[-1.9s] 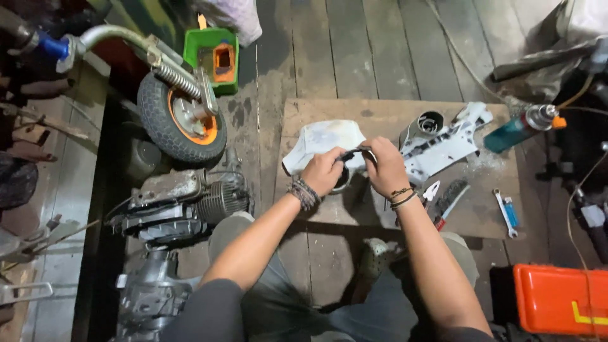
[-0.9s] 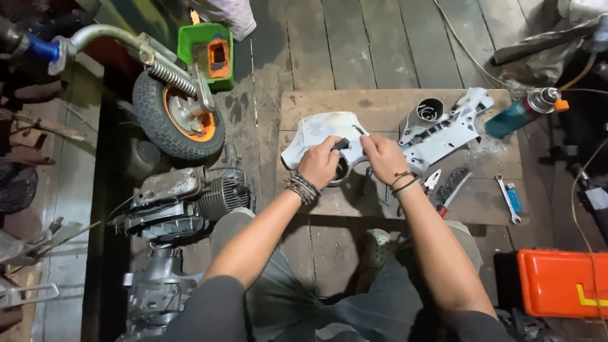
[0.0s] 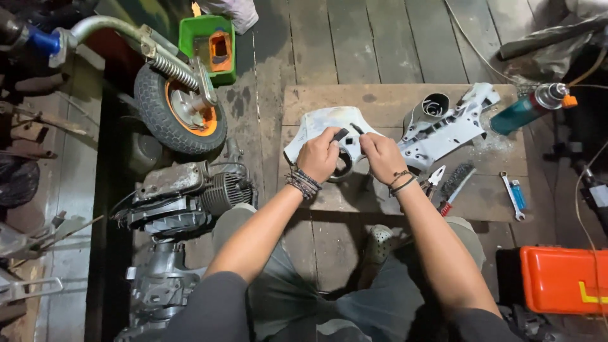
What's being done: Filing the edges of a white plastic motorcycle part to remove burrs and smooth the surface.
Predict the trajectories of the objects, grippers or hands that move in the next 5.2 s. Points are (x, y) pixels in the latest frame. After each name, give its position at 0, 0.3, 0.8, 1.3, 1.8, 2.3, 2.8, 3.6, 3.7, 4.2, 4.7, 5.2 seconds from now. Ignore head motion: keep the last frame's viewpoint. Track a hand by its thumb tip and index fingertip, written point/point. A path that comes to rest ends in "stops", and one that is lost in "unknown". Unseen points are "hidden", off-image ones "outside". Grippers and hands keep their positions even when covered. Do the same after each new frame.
small dark folded sandpaper strip: (340, 135) (345, 139) (339, 134) (347, 138) (353, 145) (344, 139) (342, 137) (348, 138) (352, 141) (357, 145) (347, 139) (352, 141)
flat black plastic piece: (358, 130) (363, 126) (371, 128) (360, 129) (368, 125) (366, 127) (363, 131) (364, 131) (369, 127) (377, 125) (366, 131) (364, 128)
left hand: (332, 142)/(341, 134) (337, 146)/(345, 138) (333, 143)/(340, 132) (338, 147)/(345, 133) (346, 155)/(352, 141) (339, 149)/(346, 134) (339, 147)/(345, 133) (339, 144)/(352, 137) (345, 148)/(355, 139) (347, 151)/(358, 145) (339, 145)/(350, 138) (344, 146)/(354, 139)
right hand: (363, 136)/(366, 154) (368, 130)/(369, 152) (376, 132)/(376, 147) (358, 142)/(362, 135) (365, 137)/(369, 131) (364, 141)/(367, 137) (358, 147)/(364, 140) (362, 145)/(373, 125) (364, 141)/(375, 120) (371, 137)/(382, 116) (361, 145)/(370, 123) (359, 142)/(367, 120)

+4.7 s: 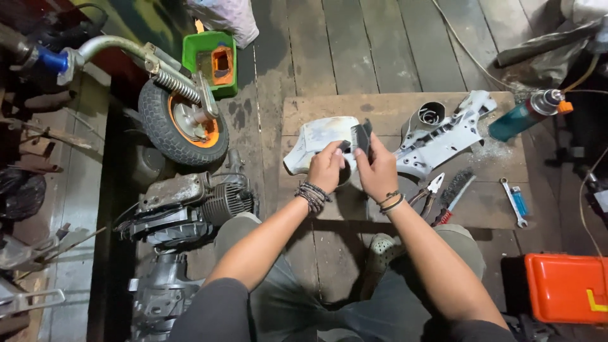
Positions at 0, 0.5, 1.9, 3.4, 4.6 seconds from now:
right hand: (358, 151)/(366, 129) (356, 147)/(363, 126) (355, 150)/(362, 130) (360, 146)/(357, 146) (362, 141)/(360, 144)

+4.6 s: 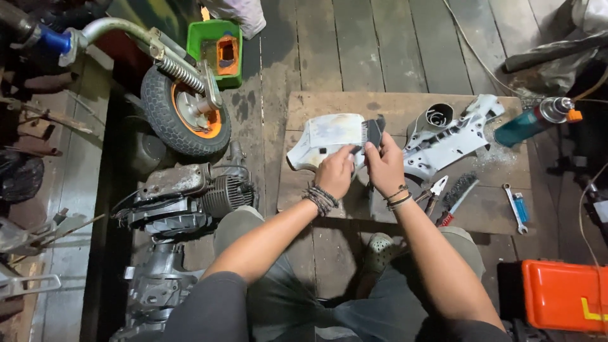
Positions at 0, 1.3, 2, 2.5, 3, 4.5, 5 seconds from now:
left hand: (348, 156)/(357, 148) (351, 155)/(358, 145) (349, 152)/(358, 142) (350, 153)/(361, 142) (345, 147)/(354, 134) (351, 157)/(359, 148) (342, 145)/(351, 136)

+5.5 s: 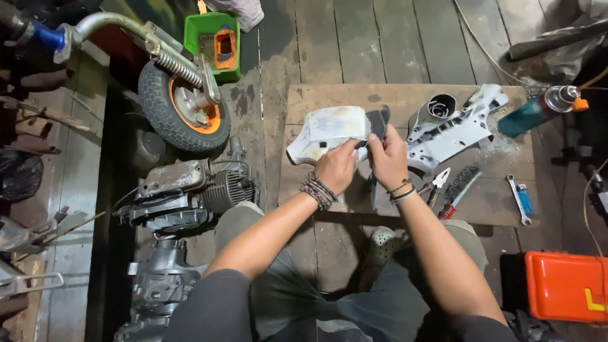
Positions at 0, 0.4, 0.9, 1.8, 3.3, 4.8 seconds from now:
small dark folded sandpaper strip: (360, 144) (363, 147) (356, 144) (357, 137) (340, 122) (352, 139)
flat black plastic piece: (378, 123) (382, 122) (369, 128) (363, 130) (367, 133) (359, 136)
left hand: (353, 151)/(360, 142) (356, 152)/(364, 142) (357, 151)/(360, 146) (356, 147)/(355, 141) (336, 127)/(334, 119) (350, 145)/(350, 135)
right hand: (373, 132)/(371, 138) (375, 133)/(374, 139) (358, 143)/(369, 144) (362, 141)/(365, 125) (370, 143)/(375, 121) (363, 145)/(367, 118)

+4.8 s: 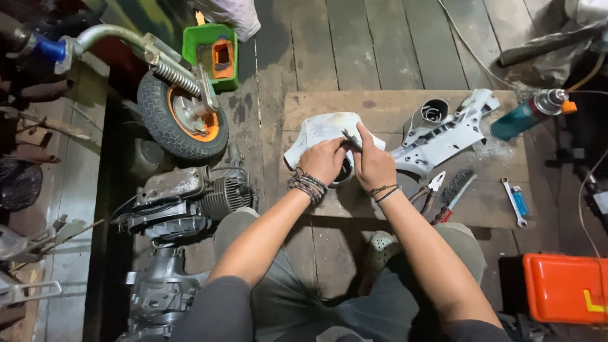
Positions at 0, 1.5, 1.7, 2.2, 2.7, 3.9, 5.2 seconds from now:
small dark folded sandpaper strip: (346, 144) (350, 144) (334, 129) (332, 125) (331, 125) (341, 141) (332, 126)
left hand: (344, 150)/(344, 140) (347, 148)/(345, 143) (333, 134)/(330, 131) (329, 132)/(328, 128) (329, 132)/(328, 130) (342, 145)/(339, 138) (330, 129)/(327, 125)

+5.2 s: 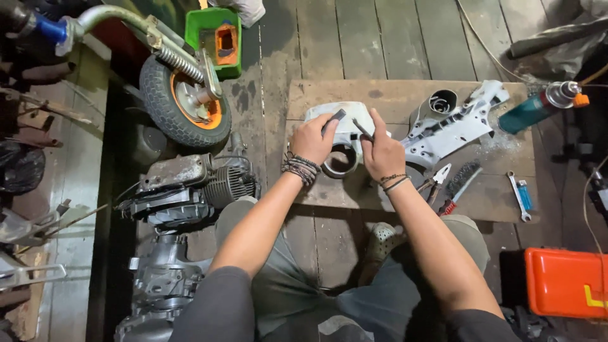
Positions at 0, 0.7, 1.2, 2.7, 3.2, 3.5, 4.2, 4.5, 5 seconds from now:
small dark folded sandpaper strip: (338, 116) (345, 127) (341, 122) (333, 116) (332, 116) (336, 118) (347, 129) (333, 117) (338, 124)
flat black plastic piece: (363, 129) (347, 132) (352, 126) (355, 121) (362, 122) (347, 126) (347, 131) (361, 124) (359, 126)
left hand: (336, 119)/(333, 115) (337, 134)/(338, 132) (336, 130)/(336, 127) (327, 124)/(327, 122) (325, 124)/(328, 123) (329, 128)/(333, 125) (344, 135)/(342, 137) (329, 124)/(328, 122) (334, 132)/(334, 132)
right hand: (365, 139)/(374, 110) (357, 143)/(356, 136) (364, 137)/(359, 128) (371, 133)/(367, 123) (379, 131)/(374, 124) (364, 135)/(357, 125) (363, 139)/(357, 129) (378, 135)/(373, 127) (377, 136)/(371, 128)

